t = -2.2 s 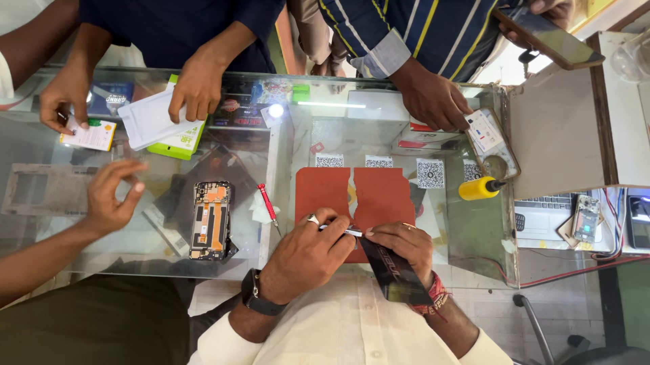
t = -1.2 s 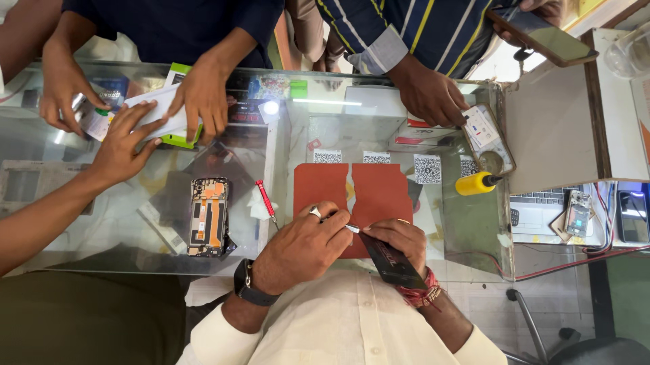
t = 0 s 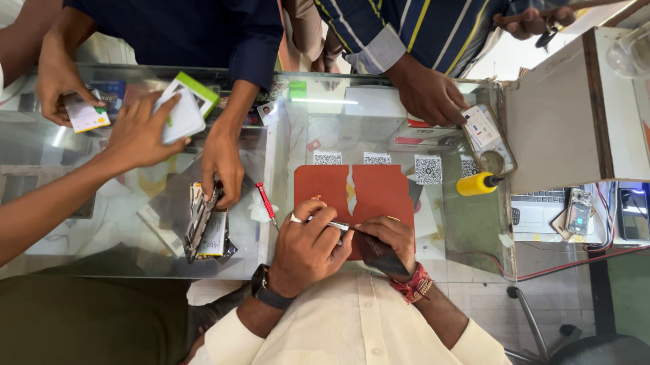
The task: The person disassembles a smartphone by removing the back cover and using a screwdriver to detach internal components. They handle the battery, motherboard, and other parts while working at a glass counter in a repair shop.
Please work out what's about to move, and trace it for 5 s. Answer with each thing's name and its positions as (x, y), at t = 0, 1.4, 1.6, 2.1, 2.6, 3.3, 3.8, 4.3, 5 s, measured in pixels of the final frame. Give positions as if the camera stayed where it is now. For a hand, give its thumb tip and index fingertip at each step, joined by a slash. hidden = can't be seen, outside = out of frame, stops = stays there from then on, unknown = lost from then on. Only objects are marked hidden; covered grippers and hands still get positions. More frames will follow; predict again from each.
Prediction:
smartphone body: (335, 225) (325, 220) (326, 223) (330, 226) (327, 219) (315, 220) stops
phone back cover: (338, 225) (327, 214) (328, 218) (335, 223) (330, 216) (318, 218) stops
black plastic pry card: (382, 255) (369, 248) (379, 246) (382, 270) (388, 273) (373, 282) (401, 277) (379, 278) (374, 281)
left hand: (351, 232)/(334, 234) (331, 217)/(318, 224) (331, 223)/(318, 229) (315, 216)/(307, 224) (305, 206)/(302, 210) (340, 243)/(341, 236) (331, 237)/(336, 236) (335, 238)/(335, 238) (339, 239)/(339, 234)
right hand: (359, 241)/(359, 226) (365, 249)/(365, 231) (368, 238)/(366, 230) (381, 260)/(374, 243) (368, 254)/(368, 239) (366, 261)/(361, 248) (373, 251)/(375, 249) (363, 263)/(366, 246) (357, 254)/(359, 244)

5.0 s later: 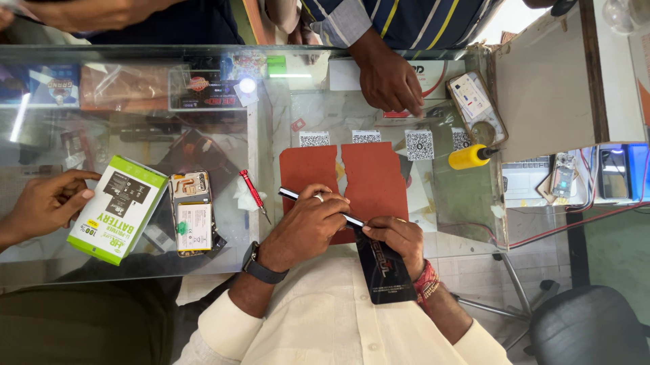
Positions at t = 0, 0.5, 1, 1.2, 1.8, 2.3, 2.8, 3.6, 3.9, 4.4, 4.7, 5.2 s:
black plastic pry card: (385, 267) (398, 262) (395, 266) (394, 267) (393, 264) (391, 264) (390, 265) (391, 261) (380, 264) (388, 261) (386, 257) (367, 253)
left hand: (344, 227)/(344, 221) (335, 227)/(341, 230) (332, 225)/(336, 233) (332, 226)/(334, 232) (332, 222)/(338, 227) (333, 223)/(334, 228) (331, 220)/(335, 226) (330, 220)/(335, 224) (333, 222)/(327, 228) (333, 225)/(332, 225) (325, 217)/(319, 221) (322, 219)/(318, 225)

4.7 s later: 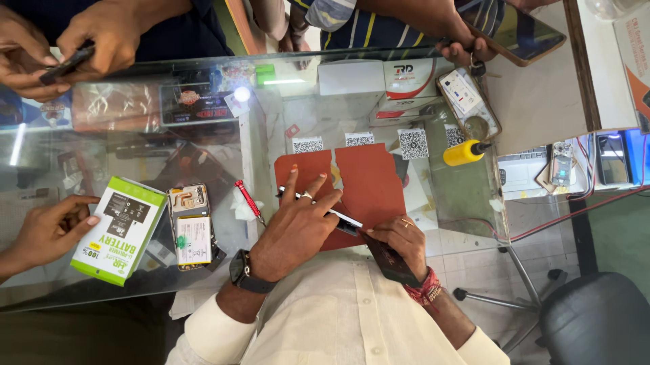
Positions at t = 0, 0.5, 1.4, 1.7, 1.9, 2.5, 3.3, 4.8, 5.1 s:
smartphone body: (325, 213) (326, 220) (322, 221) (322, 222) (322, 223) (325, 218) (326, 205) (359, 194) (366, 198)
phone back cover: (328, 209) (329, 214) (326, 215) (326, 216) (326, 215) (328, 214) (332, 202) (362, 187) (369, 191)
black plastic pry card: (390, 260) (371, 257) (367, 260) (377, 266) (370, 271) (388, 241) (398, 225) (389, 199) (386, 200)
left hand: (326, 224)/(320, 229) (323, 226)/(320, 232) (319, 230)/(319, 234) (313, 236)/(316, 235) (315, 233)/(319, 231) (320, 229)/(317, 232) (322, 200)/(331, 182) (359, 212)/(367, 199) (373, 207)/(375, 197)
right hand: (367, 237)/(369, 232) (365, 243)/(361, 233) (365, 244)/(359, 235) (370, 246)/(363, 236) (370, 257)/(367, 236) (375, 238)/(378, 233) (369, 234)/(373, 226) (396, 208)/(402, 200) (399, 208)/(401, 200)

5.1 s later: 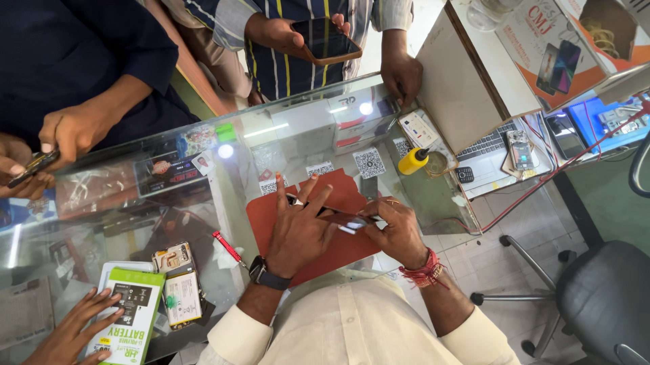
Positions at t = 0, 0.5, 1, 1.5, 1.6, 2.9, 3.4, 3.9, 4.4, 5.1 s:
smartphone body: (331, 217) (326, 211) (325, 210) (325, 208) (324, 207) (321, 208) (320, 209) (318, 207) (318, 209) (310, 211)
phone back cover: (332, 210) (328, 204) (326, 202) (326, 201) (325, 201) (322, 200) (321, 200) (321, 200) (322, 200) (314, 202)
black plastic pry card: (350, 215) (392, 224) (366, 243) (352, 236) (355, 235) (358, 229) (351, 240) (345, 233) (341, 234) (336, 231)
left hand: (339, 224)/(340, 214) (341, 219)/(331, 220) (335, 228)/(332, 218) (318, 214)/(324, 219) (319, 213)/(324, 220) (316, 211)/(326, 213) (315, 212)/(324, 214) (318, 211)/(317, 216) (313, 211)/(306, 211) (309, 223)/(303, 214)
right hand: (365, 220)/(364, 212) (380, 225)/(382, 220) (368, 232)/(369, 222) (363, 225)/(360, 219) (362, 225)/(361, 219) (373, 232)/(370, 218) (371, 229)/(364, 220) (363, 225)/(355, 218) (364, 223)/(351, 216) (354, 228)/(345, 215)

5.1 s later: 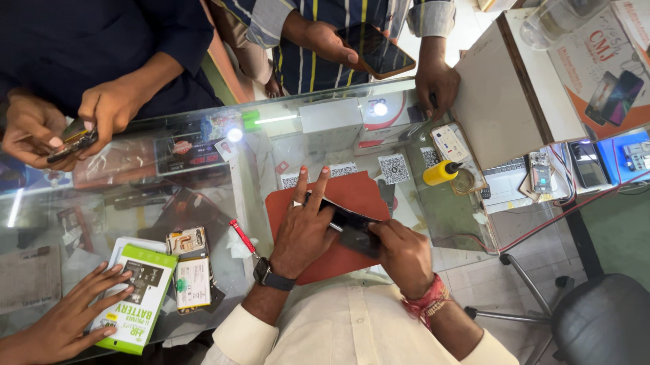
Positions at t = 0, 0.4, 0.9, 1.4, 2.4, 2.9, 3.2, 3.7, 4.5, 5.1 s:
smartphone body: (335, 216) (341, 221) (342, 225) (341, 225) (336, 223) (332, 232) (329, 238) (314, 247) (293, 264) (309, 255)
phone back cover: (340, 207) (345, 210) (343, 212) (345, 208) (349, 203) (355, 205) (356, 211) (338, 218) (324, 242) (344, 244)
black plastic pry card: (361, 239) (396, 228) (407, 215) (403, 222) (385, 220) (398, 193) (401, 193) (389, 199) (390, 208) (382, 200)
left hand: (332, 228)/(327, 218) (358, 244)/(336, 218) (344, 218)/(335, 206) (353, 219)/(327, 210) (319, 206)/(310, 191) (311, 213)/(307, 194) (308, 219)/(307, 202) (293, 232)/(285, 212) (273, 240)/(271, 223) (309, 221)/(306, 211)
right hand: (379, 239)/(373, 225) (390, 236)/(397, 233) (389, 229)/(393, 219) (388, 221)/(389, 218) (371, 211)/(381, 209) (380, 209)/(387, 201) (379, 214)/(384, 202) (381, 208)/(381, 203) (396, 211)/(420, 191) (329, 225)/(324, 219)

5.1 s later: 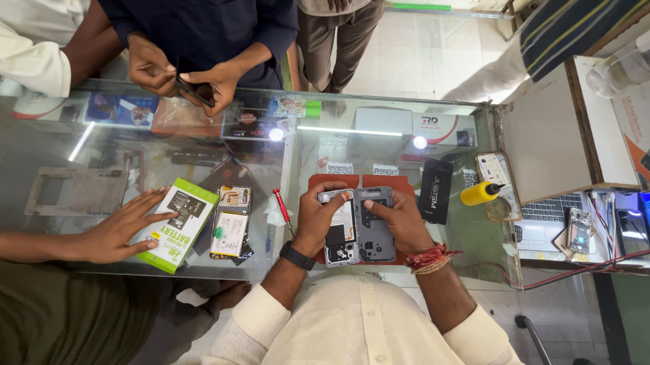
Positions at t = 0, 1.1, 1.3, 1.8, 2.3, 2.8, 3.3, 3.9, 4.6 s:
smartphone body: (339, 226) (340, 211) (342, 203) (341, 195) (340, 194) (339, 196) (335, 197) (328, 202) (324, 203)
phone back cover: (375, 224) (376, 205) (377, 196) (378, 193) (380, 193) (408, 190) (403, 177) (410, 192) (405, 209)
left hand: (347, 195)/(346, 186) (339, 184)/(345, 178) (347, 193)/(338, 172) (346, 186)/(337, 168) (346, 184)/(339, 166) (344, 186)/(340, 169) (327, 180)/(333, 170) (307, 192)/(307, 179) (308, 206)/(290, 188)
right hand: (365, 203)/(361, 197) (370, 204)/(367, 195) (372, 196)/(370, 187) (372, 192)/(370, 185) (373, 191)/(373, 184) (400, 187)/(402, 178) (419, 169)/(409, 165) (422, 200)/(445, 181) (424, 219)/(439, 196)

